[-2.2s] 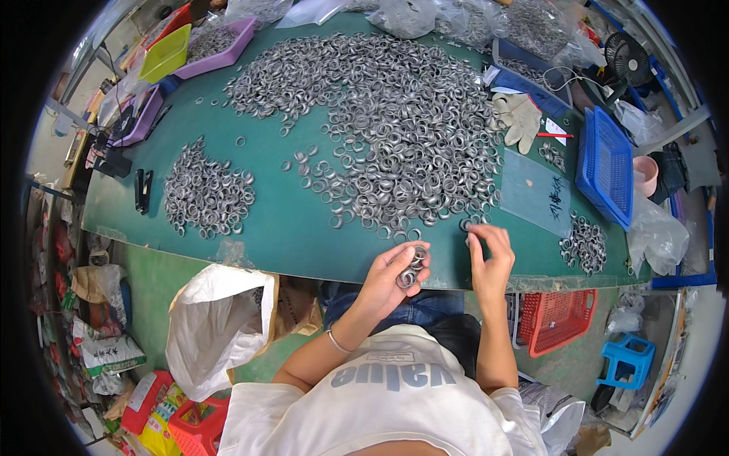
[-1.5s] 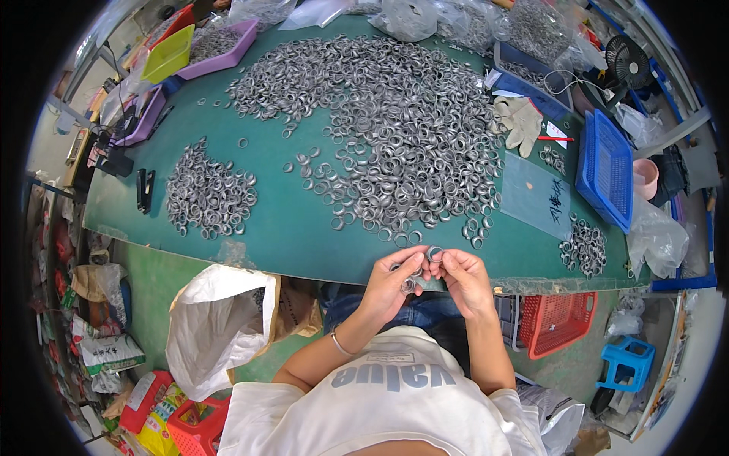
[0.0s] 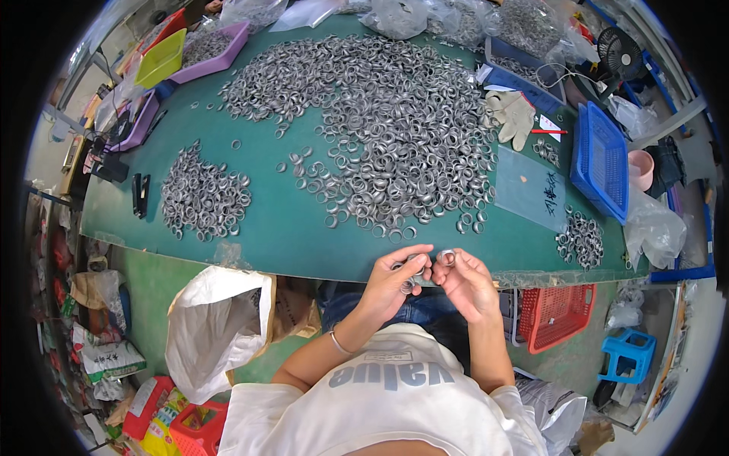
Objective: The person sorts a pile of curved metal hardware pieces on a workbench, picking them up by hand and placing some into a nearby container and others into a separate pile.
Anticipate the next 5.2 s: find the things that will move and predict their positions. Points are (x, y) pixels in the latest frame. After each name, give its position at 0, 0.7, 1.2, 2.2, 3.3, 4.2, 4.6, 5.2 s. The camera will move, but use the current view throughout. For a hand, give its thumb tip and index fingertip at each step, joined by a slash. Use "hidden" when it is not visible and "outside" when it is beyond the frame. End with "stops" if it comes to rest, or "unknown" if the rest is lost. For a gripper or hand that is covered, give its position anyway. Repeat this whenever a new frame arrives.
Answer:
handful of metal rings: (412, 276) (415, 275) (414, 276) (416, 276) (414, 273) (348, 245) (217, 209) hidden
silver metal ring: hidden (464, 221) (464, 221) (460, 224) (441, 260) hidden hidden hidden
left hand: (421, 259)/(428, 249) (414, 250)/(433, 256) (415, 252)/(433, 258) (419, 261)/(432, 249) (431, 267)/(439, 257) (340, 230)/(350, 223) (206, 188)/(208, 183) (214, 162)/(212, 156)
right hand: (460, 254)/(448, 257) (463, 243)/(461, 234) (466, 238)/(460, 236) (463, 233)/(469, 223) (433, 270)/(444, 267) (476, 235)/(483, 233) stops

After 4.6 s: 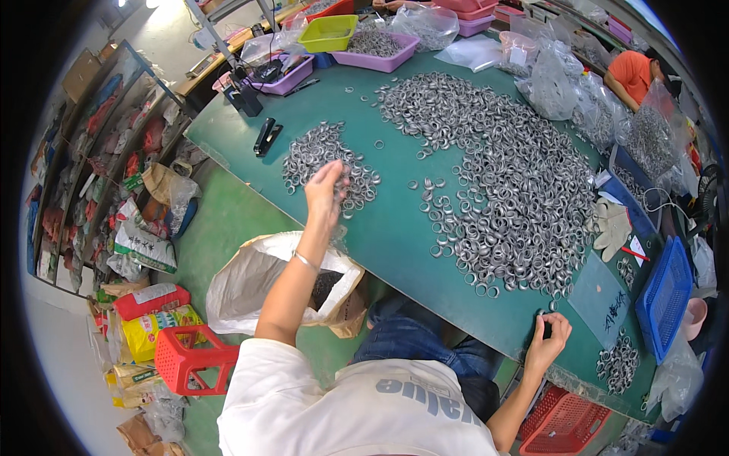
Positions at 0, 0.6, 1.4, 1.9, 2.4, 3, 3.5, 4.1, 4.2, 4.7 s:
silver metal ring: (541, 313) (540, 314) (540, 313) (541, 313) (540, 313) (544, 310) (500, 321) (492, 323) (481, 322) hidden
silver metal ring: (552, 304) (552, 304) (552, 304) (552, 304) (552, 304) (552, 304) (552, 304) (552, 304) (552, 304) (525, 308)
left hand: (340, 166)/(343, 163) (351, 147)/(351, 142) (373, 148)/(375, 148) (376, 152)/(381, 144) (375, 151)/(377, 147) (448, 259)/(470, 257) (495, 327)/(510, 310) (483, 319)/(495, 316) (479, 318)/(490, 315) (480, 326)/(491, 322)
right hand: (540, 318)/(545, 321) (539, 319)/(543, 323) (540, 320)/(544, 323) (540, 319)/(545, 323) (541, 318)/(544, 322) (543, 315)/(546, 317) (506, 327)/(505, 323) (498, 338)/(502, 331) (521, 335)/(528, 325) (524, 313)/(531, 307)

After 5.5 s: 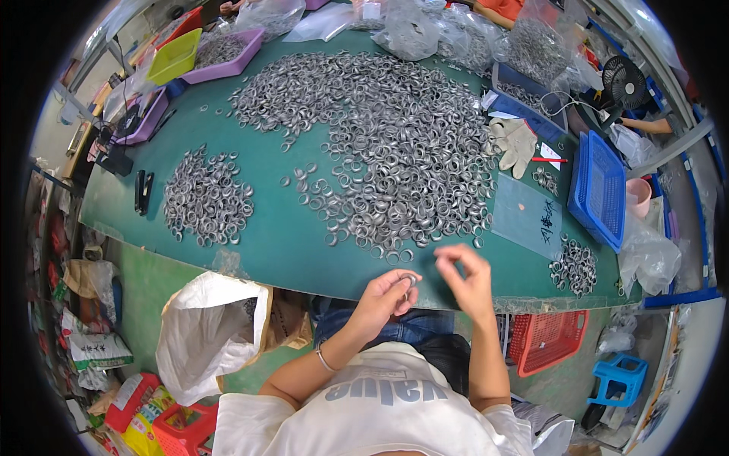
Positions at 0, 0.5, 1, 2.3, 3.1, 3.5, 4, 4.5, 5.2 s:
silver metal ring: hidden (440, 224) (403, 268) hidden hidden hidden hidden hidden hidden
silver metal ring: hidden hidden hidden hidden (421, 226) (410, 243) hidden hidden hidden
silver metal ring: hidden hidden hidden hidden hidden hidden hidden (429, 223) (401, 277)
left hand: (407, 285)/(420, 280) (396, 280)/(412, 280) (400, 271)/(414, 271) (399, 279)/(411, 273) (391, 278)/(402, 266) (387, 265)/(399, 261) (385, 268)/(399, 258) (384, 274)/(393, 264) (390, 274)/(403, 270)
right hand: (441, 261)/(440, 252) (442, 228)/(448, 226) (412, 281)/(413, 275) (413, 280)/(412, 277) (419, 229)/(425, 225) (413, 246)/(416, 243) (417, 235)/(409, 213) (424, 228)/(427, 226) (410, 283)/(410, 276)

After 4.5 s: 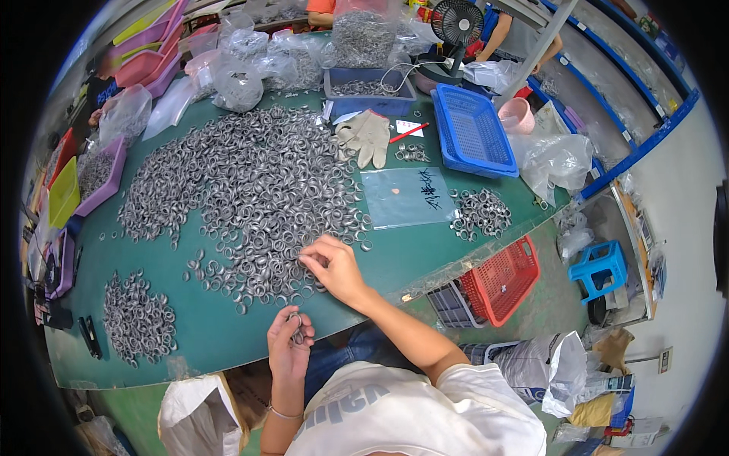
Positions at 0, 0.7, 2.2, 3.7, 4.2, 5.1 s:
handful of metal rings: (298, 333) (305, 331) (308, 333) (307, 336) (314, 335) (297, 333)
silver metal ring: (303, 258) (303, 316) hidden hidden hidden hidden
silver metal ring: hidden hidden hidden (325, 286) (322, 287) (313, 314)
left hand: (289, 321)/(293, 308) (294, 319)/(305, 308) (302, 319)/(308, 307) (291, 320)/(305, 318) (302, 322)/(314, 314) (313, 323)/(310, 310)
right hand: (301, 264)/(303, 260) (312, 318)/(309, 312) (313, 309)/(309, 302) (326, 285)/(323, 280) (329, 284)/(323, 281) (314, 312)/(311, 308)

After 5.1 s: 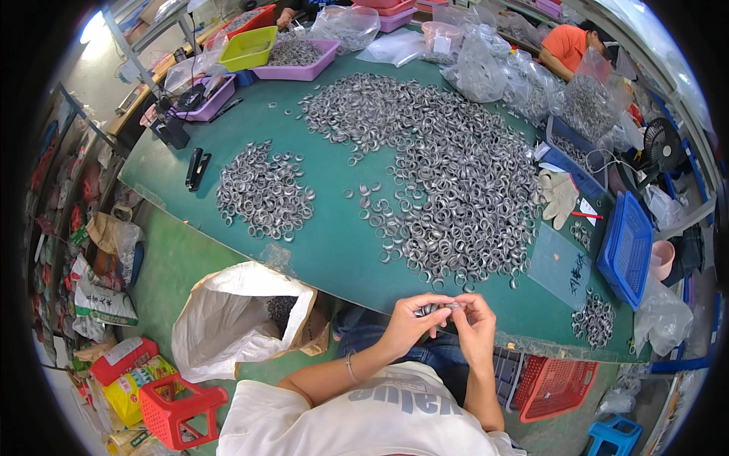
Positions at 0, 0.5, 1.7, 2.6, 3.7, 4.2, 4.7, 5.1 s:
silver metal ring: hidden hidden hidden (458, 270) (459, 314) (463, 306) hidden hidden
left hand: (447, 313)/(452, 301) (442, 308)/(444, 290) (432, 299)/(441, 293) (432, 297)/(440, 287) (447, 327)/(459, 298) (443, 315)/(454, 299) (431, 306)/(439, 300) (428, 309)/(432, 301)
right hand: (453, 305)/(452, 300) (455, 312)/(458, 307) (463, 278)/(468, 278) (464, 276)/(465, 271) (459, 323)/(468, 306) (472, 312)/(470, 303) (569, 183)/(570, 176) (437, 268)/(442, 230)

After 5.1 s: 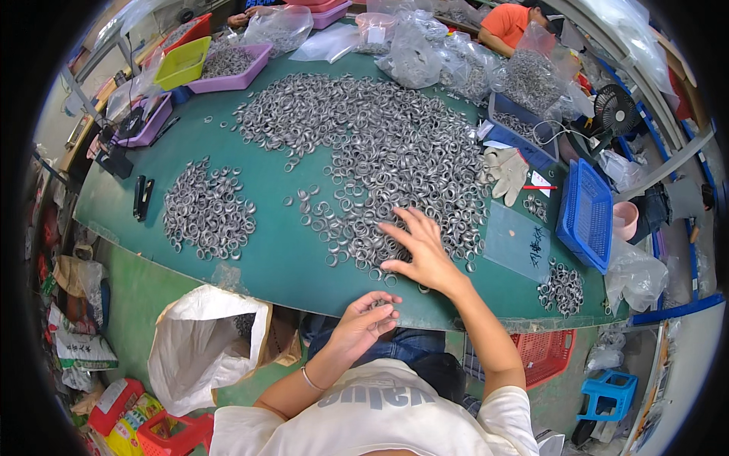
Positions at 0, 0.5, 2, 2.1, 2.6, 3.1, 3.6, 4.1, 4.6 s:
handful of metal rings: (379, 311) (381, 309) (384, 313) (383, 313) (383, 309) (379, 303) stops
silver metal ring: hidden hidden (418, 241) (413, 243) (397, 287) hidden hidden hidden hidden
silver metal ring: hidden hidden hidden hidden hidden (412, 239) (385, 278) hidden hidden
silver metal ring: hidden hidden hidden hidden hidden hidden hidden (391, 232) (399, 273)
left hand: (385, 306)/(388, 298) (383, 302)/(386, 290) (388, 294)/(398, 288) (388, 293)/(397, 287) (388, 290)/(396, 279) (380, 293)/(390, 284) (369, 276)/(386, 270) (369, 283)/(386, 275) (374, 281)/(384, 276)
right hand: (388, 263)/(387, 225) (419, 256)/(420, 249) (425, 251)/(425, 242) (422, 246)/(422, 238) (402, 293)/(403, 290) (410, 243)/(414, 237) (391, 286)/(395, 278) (397, 239)/(396, 229) (406, 272)/(398, 271)

